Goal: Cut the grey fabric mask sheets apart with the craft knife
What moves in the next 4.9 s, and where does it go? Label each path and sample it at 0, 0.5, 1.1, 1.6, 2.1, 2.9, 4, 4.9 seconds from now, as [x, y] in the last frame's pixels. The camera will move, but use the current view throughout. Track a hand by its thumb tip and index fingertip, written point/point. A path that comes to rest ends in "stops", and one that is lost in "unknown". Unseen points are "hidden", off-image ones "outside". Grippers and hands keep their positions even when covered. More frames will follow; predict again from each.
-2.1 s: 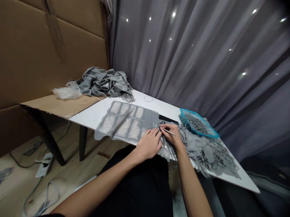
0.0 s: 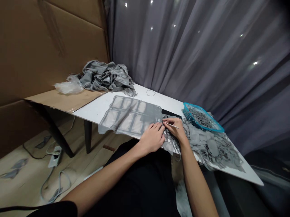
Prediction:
slim silver craft knife: [172, 125] [172, 126] [168, 127] [169, 124] [173, 124] [171, 126] [172, 122] [172, 120]
left hand: [164, 134]/[165, 127] [164, 135]/[166, 127] [164, 135]/[165, 127] [164, 135]/[165, 130] [163, 134]/[164, 133] stops

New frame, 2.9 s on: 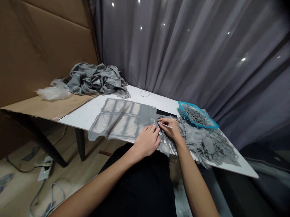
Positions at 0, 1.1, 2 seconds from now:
slim silver craft knife: [167, 126] [167, 122] [167, 120]

